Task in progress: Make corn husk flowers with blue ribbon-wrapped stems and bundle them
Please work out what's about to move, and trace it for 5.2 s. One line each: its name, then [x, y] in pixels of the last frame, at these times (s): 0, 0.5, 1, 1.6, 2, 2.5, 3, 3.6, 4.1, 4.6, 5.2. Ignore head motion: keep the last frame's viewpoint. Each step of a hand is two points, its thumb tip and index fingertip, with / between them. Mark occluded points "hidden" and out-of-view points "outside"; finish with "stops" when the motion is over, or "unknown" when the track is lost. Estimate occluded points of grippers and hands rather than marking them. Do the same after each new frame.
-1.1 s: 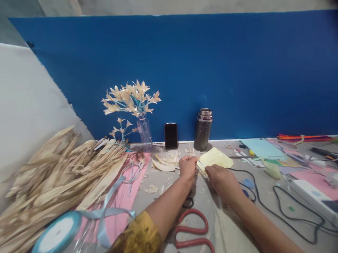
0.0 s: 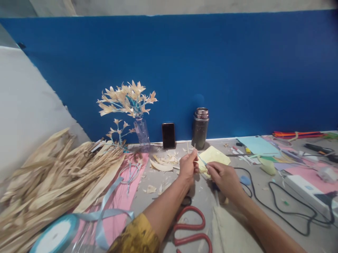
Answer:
corn husk flower with blue ribbon-wrapped stem: [201, 160] [201, 160] [203, 157] [212, 151] [207, 154] [205, 156] [196, 157] [194, 157] [192, 155] stops
blue hot glue gun: [215, 186] [215, 186] [215, 186] [215, 186] [215, 186] [215, 186] [221, 182] [237, 169] [220, 161] stops
left hand: [199, 150]/[196, 158] [203, 154]/[197, 159] [202, 152]/[202, 157] [210, 162]/[207, 163] [211, 161]/[208, 164] [210, 161]/[206, 164] [200, 160]/[197, 160] [199, 161]/[195, 161] stops
right hand: [207, 167]/[208, 174] [206, 166]/[208, 176] [208, 165]/[211, 175] [212, 160]/[211, 165] [210, 162]/[211, 168] [218, 157]/[215, 164] [230, 191]/[226, 180] [237, 173]/[233, 172] [221, 163]/[220, 172] [221, 165]/[220, 174] [221, 165]/[221, 175]

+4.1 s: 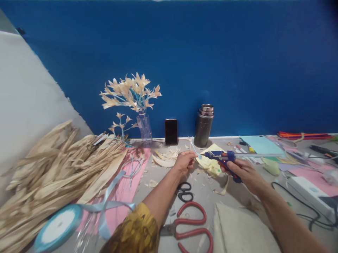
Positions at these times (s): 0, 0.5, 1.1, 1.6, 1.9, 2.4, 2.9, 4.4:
corn husk flower with blue ribbon-wrapped stem: [195, 152] [196, 150] [196, 150] [196, 150] [197, 151] [197, 152] [196, 151] [205, 153]
blue hot glue gun: [224, 159] [223, 160] [223, 159] [223, 159] [223, 160] [223, 161] [225, 162] [221, 185]
left hand: [199, 157]/[195, 156] [200, 156]/[196, 156] [200, 157]/[195, 156] [200, 157]/[195, 156] [200, 158]/[196, 157] [200, 159]/[196, 157] [199, 157]/[195, 156] [210, 159]/[206, 159]
right hand: [225, 162]/[223, 171] [224, 163]/[223, 172] [225, 163]/[224, 173] [225, 163]/[225, 174] [226, 163]/[224, 171] [226, 163]/[226, 173] [228, 166]/[232, 175] [211, 162]/[213, 165]

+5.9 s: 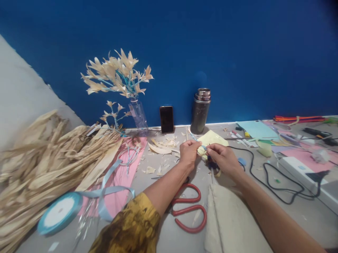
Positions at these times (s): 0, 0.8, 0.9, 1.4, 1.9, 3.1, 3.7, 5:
corn husk flower with blue ribbon-wrapped stem: [200, 146] [199, 145] [199, 138] [184, 126] [181, 138] [165, 157] [164, 155] [158, 154]
small white piece of tape: hidden hidden hidden hidden hidden [173, 163] [173, 162] [165, 162]
left hand: [202, 142]/[197, 147] [199, 135]/[195, 144] [194, 130]/[194, 139] [176, 162]/[174, 165] [164, 191]/[169, 192] [174, 165]/[166, 166] [173, 165]/[172, 168] [167, 161]/[162, 170]
right hand: [207, 149]/[205, 152] [206, 152]/[204, 152] [207, 149]/[206, 150] [196, 144]/[197, 148] [191, 154]/[191, 154] [179, 168]/[179, 172] [179, 167]/[177, 172] [181, 169]/[185, 179]

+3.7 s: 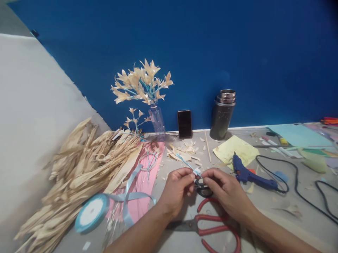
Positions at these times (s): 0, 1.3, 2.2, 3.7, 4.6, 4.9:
corn husk flower with blue ribbon-wrapped stem: [186, 164] [180, 162] [183, 164] [196, 168] [209, 171] [188, 164]
small white piece of tape: [197, 171] [189, 171] [192, 176] hidden [214, 197] [197, 177]
left hand: [198, 176]/[196, 178] [191, 171]/[185, 179] [194, 175]/[188, 180] [204, 190]/[197, 194] [218, 204]/[209, 202] [201, 180]/[194, 185]
right hand: [205, 178]/[201, 183] [206, 181]/[212, 193] [200, 189]/[205, 201] [206, 176]/[208, 181] [206, 181]/[211, 189] [203, 181]/[206, 190]

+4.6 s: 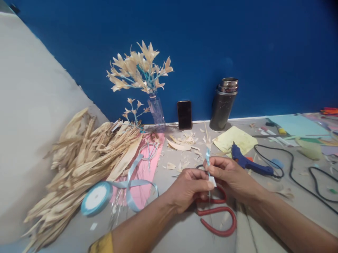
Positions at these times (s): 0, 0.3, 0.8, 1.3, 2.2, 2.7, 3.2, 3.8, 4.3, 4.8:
corn husk flower with blue ribbon-wrapped stem: [208, 158] [188, 152] [187, 148] [191, 148] [183, 150] [183, 154] [200, 136] [205, 135] [197, 138] [189, 146]
small white piece of tape: [212, 181] [197, 163] [196, 164] [197, 164] hidden hidden hidden hidden hidden hidden
left hand: [217, 187]/[208, 186] [201, 166]/[194, 171] [198, 165]/[193, 170] [200, 167]/[196, 173] [190, 160]/[188, 168] [188, 163]/[186, 169] [188, 172]/[188, 176] [188, 168]/[193, 170] [181, 162]/[182, 174] [208, 176]/[208, 171]
right hand: [206, 167]/[210, 174] [203, 167]/[205, 175] [197, 180]/[205, 186] [195, 179]/[201, 187] [196, 175]/[204, 182] [195, 176]/[204, 182] [208, 160]/[213, 171] [206, 164]/[209, 176] [208, 164]/[215, 178] [201, 176]/[205, 185]

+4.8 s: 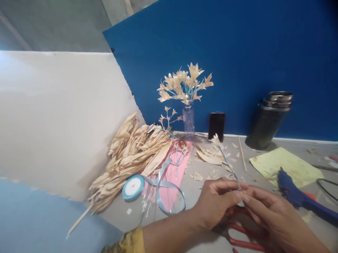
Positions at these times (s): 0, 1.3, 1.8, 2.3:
corn husk flower with blue ribbon-wrapped stem: [225, 159] [180, 150] [179, 146] [177, 151]
left hand: [251, 196]/[247, 192] [178, 164]/[180, 170] [171, 161]/[173, 164] [175, 166]/[175, 169]

